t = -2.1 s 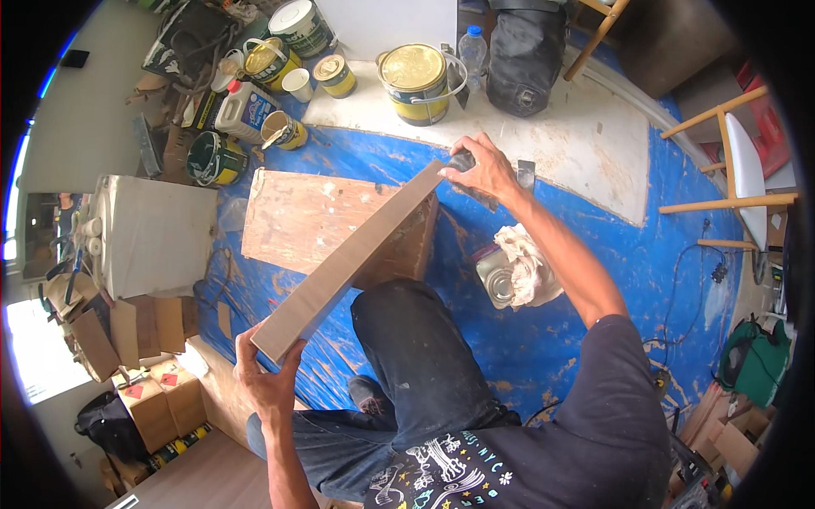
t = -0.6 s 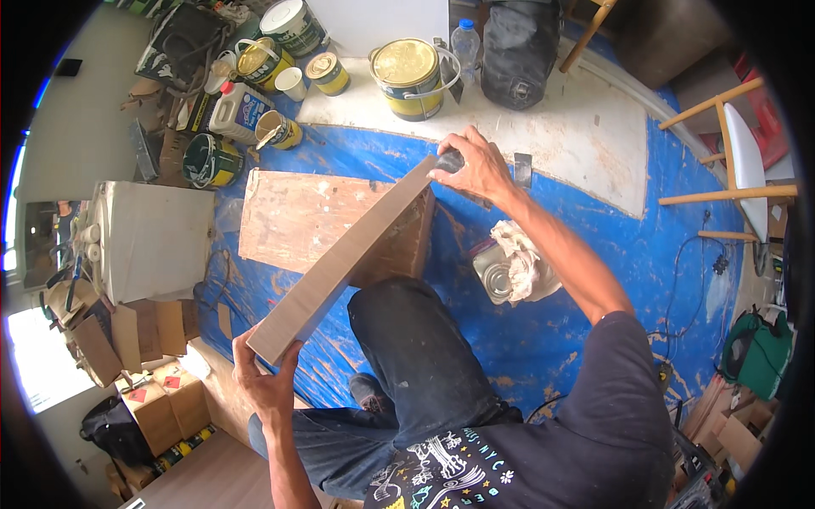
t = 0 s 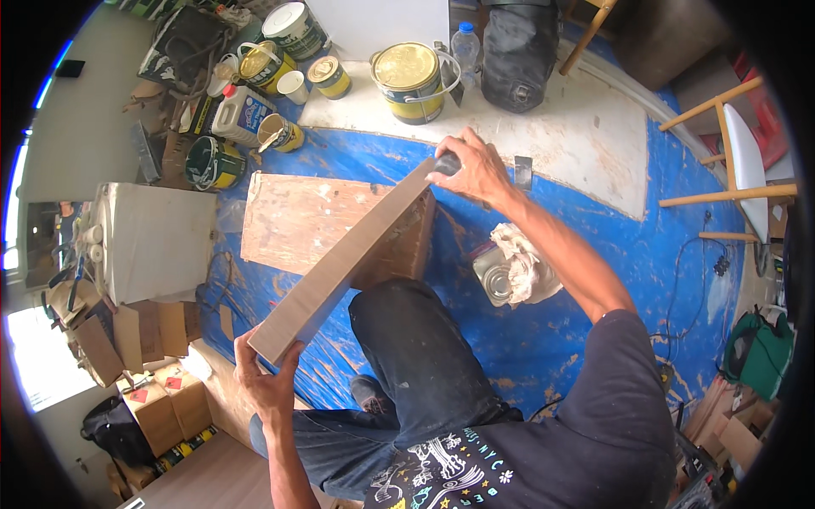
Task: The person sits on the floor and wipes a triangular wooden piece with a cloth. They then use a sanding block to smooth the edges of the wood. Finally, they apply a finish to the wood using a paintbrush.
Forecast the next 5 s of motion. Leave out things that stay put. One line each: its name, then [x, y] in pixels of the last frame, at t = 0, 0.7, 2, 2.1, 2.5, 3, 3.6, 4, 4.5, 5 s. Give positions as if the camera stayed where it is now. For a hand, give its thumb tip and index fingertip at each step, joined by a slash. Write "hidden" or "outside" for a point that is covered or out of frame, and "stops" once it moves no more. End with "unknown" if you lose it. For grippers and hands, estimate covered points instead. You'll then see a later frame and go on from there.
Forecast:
dark folded sandpaper: [457, 174] [459, 171] [440, 185] [441, 187] [443, 182] [438, 193] [444, 203] [453, 199] [450, 202] [447, 205]
right hand: [431, 181]/[440, 156] [435, 173]/[443, 151] [420, 195]/[426, 169] [421, 195]/[428, 168] [423, 191]/[429, 169] [416, 199]/[422, 177] [415, 200]/[421, 178] [421, 193]/[426, 176] [419, 200]/[425, 181] [416, 201]/[422, 183]

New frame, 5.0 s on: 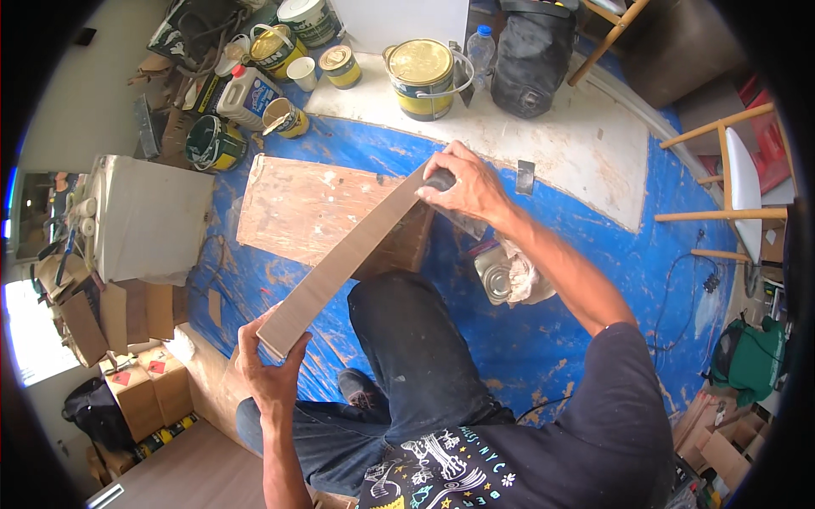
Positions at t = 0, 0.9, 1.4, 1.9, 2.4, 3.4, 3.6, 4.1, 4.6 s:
dark folded sandpaper: [455, 201] [442, 202] [439, 208] [427, 215] [416, 223] [418, 224] [422, 220] [393, 245] [391, 254]
right hand: [424, 195]/[431, 177] [418, 204]/[423, 184] [412, 208]/[419, 188] [406, 217]/[412, 197] [392, 231]/[400, 210] [399, 227]/[404, 206] [398, 226]/[407, 207] [376, 254]/[383, 232] [374, 262]/[378, 240]

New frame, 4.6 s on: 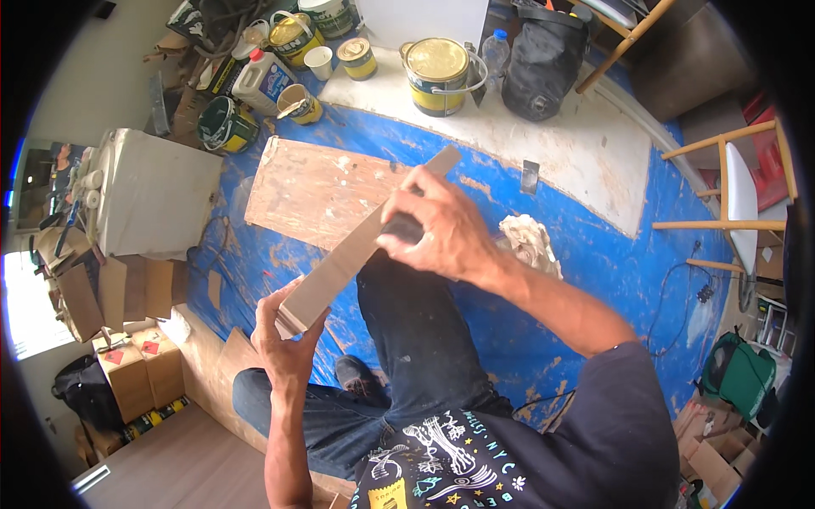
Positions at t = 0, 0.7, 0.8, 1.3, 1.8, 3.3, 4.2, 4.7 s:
laminated wooden board: [369, 230] [367, 237] [367, 236] [363, 242] [360, 249] [359, 254] [360, 252] [376, 232]
dark folded sandpaper: [407, 233] [404, 243] [415, 235] [396, 248] [379, 276] [386, 283] [365, 310] [526, 260]
left hand: [323, 311]/[293, 287] [325, 311]/[297, 285] [324, 310]/[295, 284] [327, 316]/[298, 289] [333, 310]/[301, 290] [340, 311]/[313, 285] [336, 315]/[312, 284] [332, 301]/[298, 281]
right hand: [390, 240]/[396, 218] [384, 252]/[392, 230] [389, 244]/[398, 223] [374, 258]/[382, 237] [362, 285]/[368, 261] [362, 291]/[367, 271] [345, 318]/[348, 294] [505, 218]/[514, 215]

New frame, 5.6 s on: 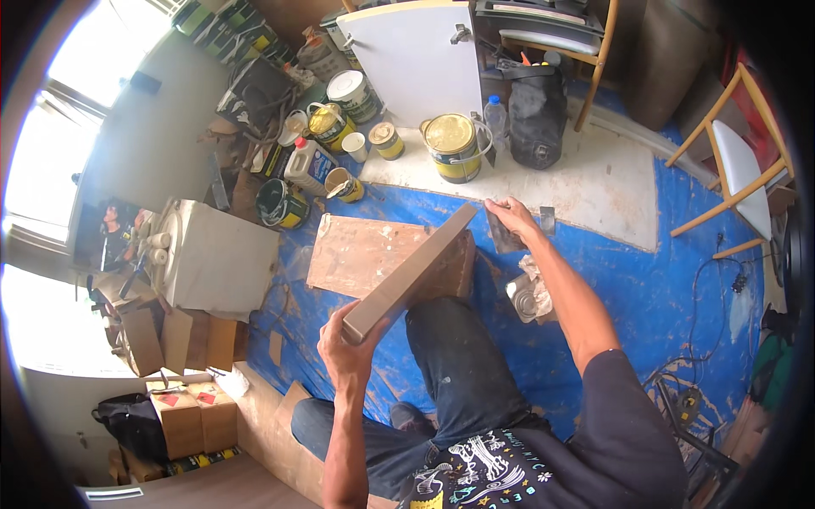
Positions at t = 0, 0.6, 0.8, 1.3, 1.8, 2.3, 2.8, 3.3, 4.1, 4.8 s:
dark folded sandpaper: [504, 229] [495, 218] [495, 218] [493, 215] [490, 215] [489, 213] [491, 214] [488, 216] [481, 227] [483, 228]
right hand: [486, 205]/[493, 207] [472, 205]/[482, 198] [470, 206]/[479, 199] [471, 206]/[480, 196] [467, 206]/[477, 196] [466, 206]/[476, 195] [467, 207]/[476, 196] [465, 209]/[473, 197] [456, 218]/[463, 206] [457, 219]/[465, 206]

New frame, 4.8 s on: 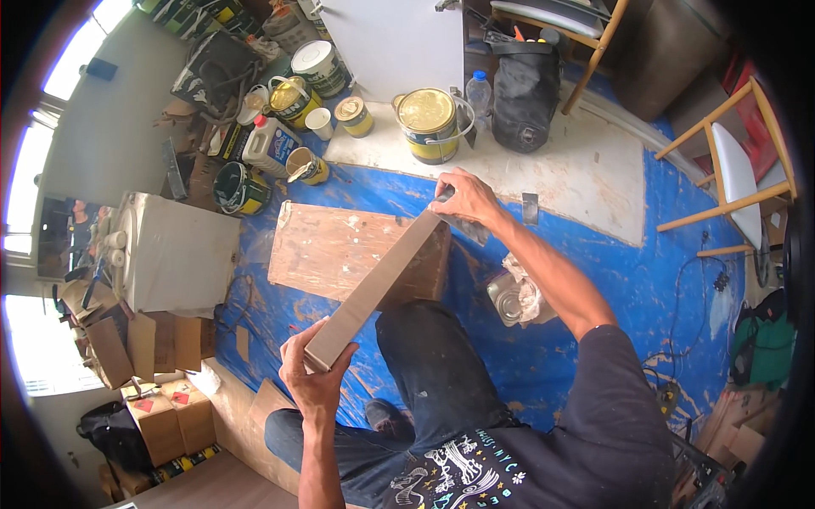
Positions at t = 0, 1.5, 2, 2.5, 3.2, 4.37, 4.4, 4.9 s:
laminated wooden board: [385, 274] [387, 273] [383, 278] [377, 287] [375, 289] stops
dark folded sandpaper: [462, 220] [460, 225] [456, 234] [421, 277] [406, 291] [417, 286] [415, 287] [388, 316]
right hand: [433, 210]/[443, 194] [429, 216]/[438, 200] [425, 222]/[434, 207] [384, 272]/[393, 252] [374, 284]/[383, 261] [377, 278]/[387, 257] [380, 276]/[389, 255] [352, 307]/[361, 283]

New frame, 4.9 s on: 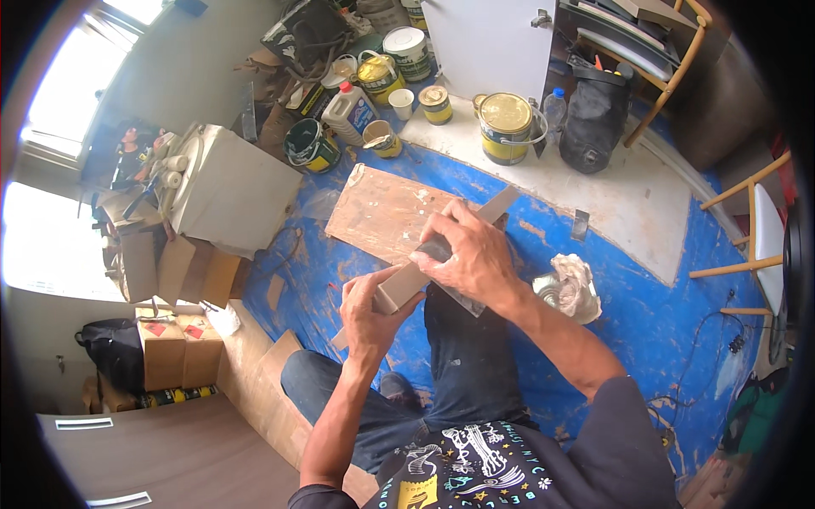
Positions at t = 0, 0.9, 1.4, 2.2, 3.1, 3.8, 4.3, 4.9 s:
dark folded sandpaper: [450, 274] [437, 290] [440, 284] [449, 278] [439, 289] [432, 271] [445, 271] [525, 321]
left hand: [419, 298]/[396, 270] [415, 295]/[392, 270] [417, 295]/[393, 268] [420, 293]/[397, 266] [415, 297]/[394, 266] [416, 290]/[395, 261] [412, 279]/[386, 251] [353, 263]/[360, 247]
right hand: [420, 258]/[433, 238] [404, 274]/[417, 253] [403, 267]/[417, 246] [414, 260]/[426, 242] [406, 269]/[420, 247] [404, 277]/[409, 253] [406, 263]/[430, 247] [532, 280]/[527, 284]

